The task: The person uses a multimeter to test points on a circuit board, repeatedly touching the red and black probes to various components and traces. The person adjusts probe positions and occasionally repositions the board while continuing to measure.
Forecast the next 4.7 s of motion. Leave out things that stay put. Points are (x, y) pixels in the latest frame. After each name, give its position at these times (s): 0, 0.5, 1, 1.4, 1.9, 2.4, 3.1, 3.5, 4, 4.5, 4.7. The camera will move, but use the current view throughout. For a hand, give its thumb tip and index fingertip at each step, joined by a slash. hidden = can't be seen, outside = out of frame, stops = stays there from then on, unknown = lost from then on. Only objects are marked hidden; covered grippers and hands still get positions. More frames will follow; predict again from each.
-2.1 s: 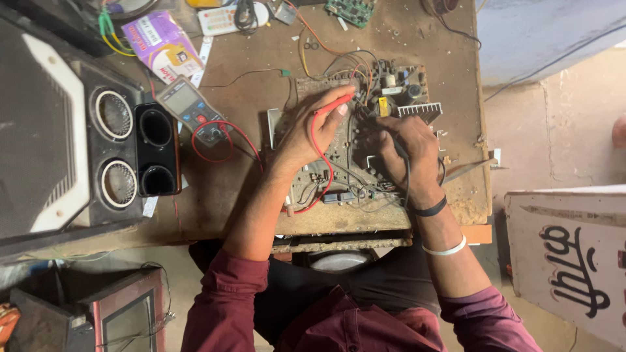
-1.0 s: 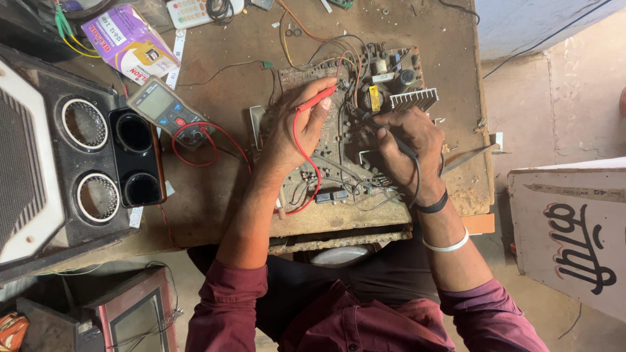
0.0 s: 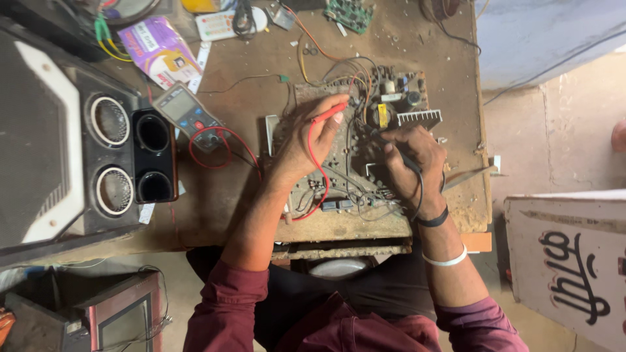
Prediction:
red multimeter probe: (330, 112) (333, 114) (332, 116) (332, 117) (296, 74) (275, 88) (281, 104) (282, 103) (284, 101) stops
left hand: (340, 115)/(343, 98) (340, 116)/(343, 99) (339, 118)/(342, 100) (341, 121)/(344, 102) (310, 80)/(312, 56) (303, 86)/(305, 83) (302, 103)/(305, 98) (298, 99)/(298, 95) (299, 94)/(299, 90) (303, 97)/(303, 88) (303, 97)/(303, 90)

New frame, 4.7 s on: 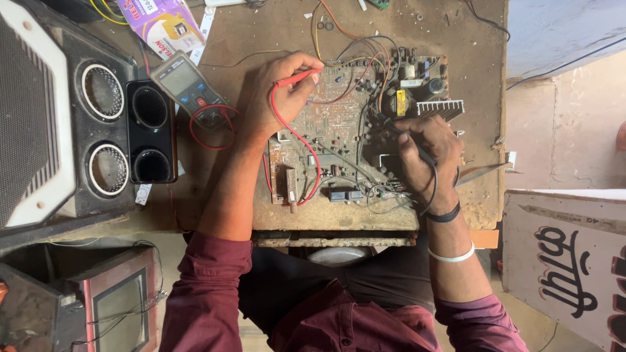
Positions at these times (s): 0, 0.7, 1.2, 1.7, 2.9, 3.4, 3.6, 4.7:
red multimeter probe: (298, 76) (297, 79) (298, 79) (299, 81) (299, 83) (276, 75) (280, 88) (286, 91)
black multimeter probe: (416, 146) (415, 146) (411, 197) (403, 111) (358, 143) (360, 144) (359, 143) (363, 140)
left hand: (317, 74)/(317, 65) (316, 77)/(318, 67) (315, 77)/(317, 67) (317, 80)/(317, 71) (316, 82)/(316, 72) (295, 69)/(304, 72) (302, 85)/(301, 97) (310, 104)/(305, 108)
right hand: (405, 137)/(402, 125) (404, 139)/(402, 126) (395, 177)/(393, 172) (426, 114)/(398, 104) (345, 149)/(332, 135) (347, 150)/(333, 135) (346, 150)/(331, 134) (346, 143)/(333, 129)

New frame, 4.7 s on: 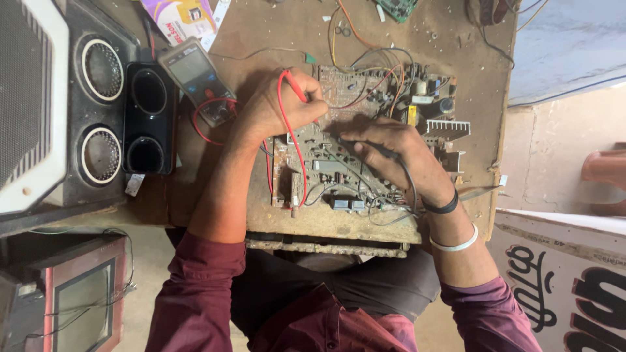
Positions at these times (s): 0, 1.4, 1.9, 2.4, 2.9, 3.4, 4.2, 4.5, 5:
red multimeter probe: (297, 90) (283, 105) (302, 82) (313, 77) (308, 76) (312, 79) stops
left hand: (320, 106)/(314, 109) (297, 106)/(314, 113) (330, 81)/(324, 80) (348, 89)/(314, 95) (341, 85)/(309, 94) (340, 95)/(314, 102) stops

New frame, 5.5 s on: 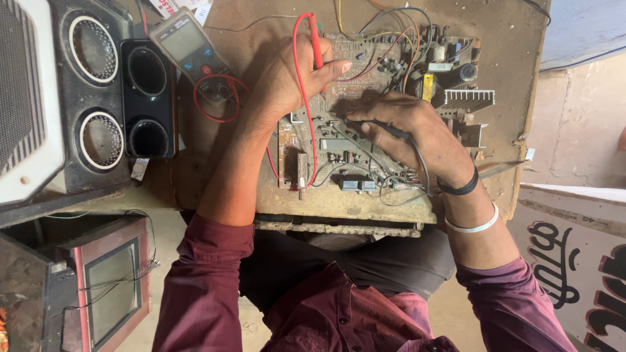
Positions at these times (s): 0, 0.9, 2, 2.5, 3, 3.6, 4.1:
black multimeter probe: (383, 127) (382, 127) (384, 125) (383, 125) (397, 126) (392, 126) (385, 121)
left hand: (347, 67)/(315, 73) (345, 67)/(317, 75) (349, 69)/(317, 78) (347, 70)/(317, 77) (353, 75)/(323, 81) (353, 75)/(327, 79) (354, 70)/(328, 77)
right hand: (366, 132)/(352, 115) (366, 132)/(352, 114) (367, 130)/(354, 112) (368, 129)/(355, 112) (381, 128)/(368, 121) (376, 131)/(363, 115) (369, 127)/(363, 107)

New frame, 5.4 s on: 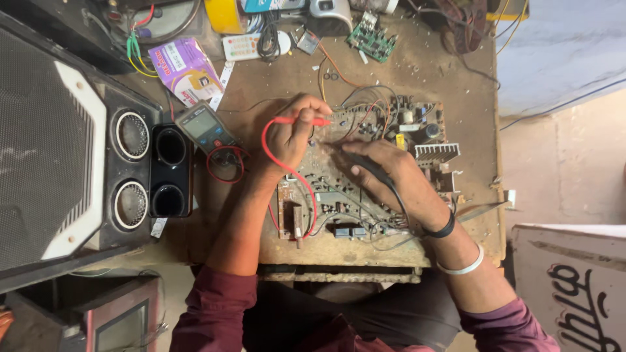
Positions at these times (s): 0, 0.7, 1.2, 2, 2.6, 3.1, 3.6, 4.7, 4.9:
red multimeter probe: (303, 120) (328, 141) (326, 151) (321, 152) (332, 166) (333, 162) (330, 163) (331, 156) (333, 155)
black multimeter probe: (370, 166) (398, 164) (391, 170) (391, 176) (399, 173) (397, 170) (398, 170) stops
left hand: (310, 107)/(324, 110) (348, 158)/(356, 148) (357, 165)/(359, 151) (364, 163)/(353, 161) (377, 168)/(350, 164) (374, 164)/(359, 156) (374, 165)/(351, 163) (371, 162)/(354, 161) (372, 163)/(360, 155)
right hand: (355, 171)/(349, 147) (371, 156)/(371, 150) (367, 161)/(367, 156) (368, 164)/(368, 158) (374, 164)/(373, 159) (374, 158)/(373, 153) stops

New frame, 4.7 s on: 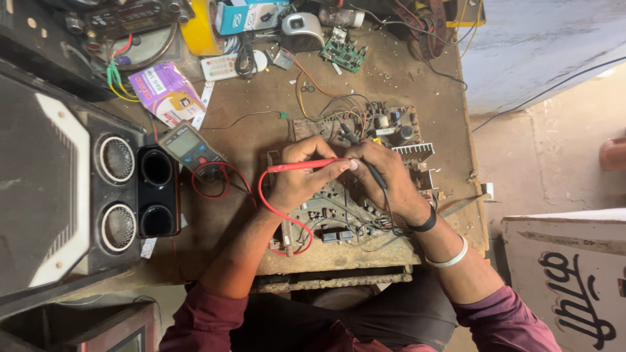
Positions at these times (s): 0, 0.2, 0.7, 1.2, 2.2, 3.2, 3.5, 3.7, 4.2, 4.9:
left hand: (346, 166)/(330, 167) (347, 167)/(335, 161) (344, 165)/(340, 155) (345, 165)/(341, 156) (344, 167)/(335, 160) (342, 169)/(334, 163) (341, 168)/(333, 161) (343, 166)/(336, 160) stops

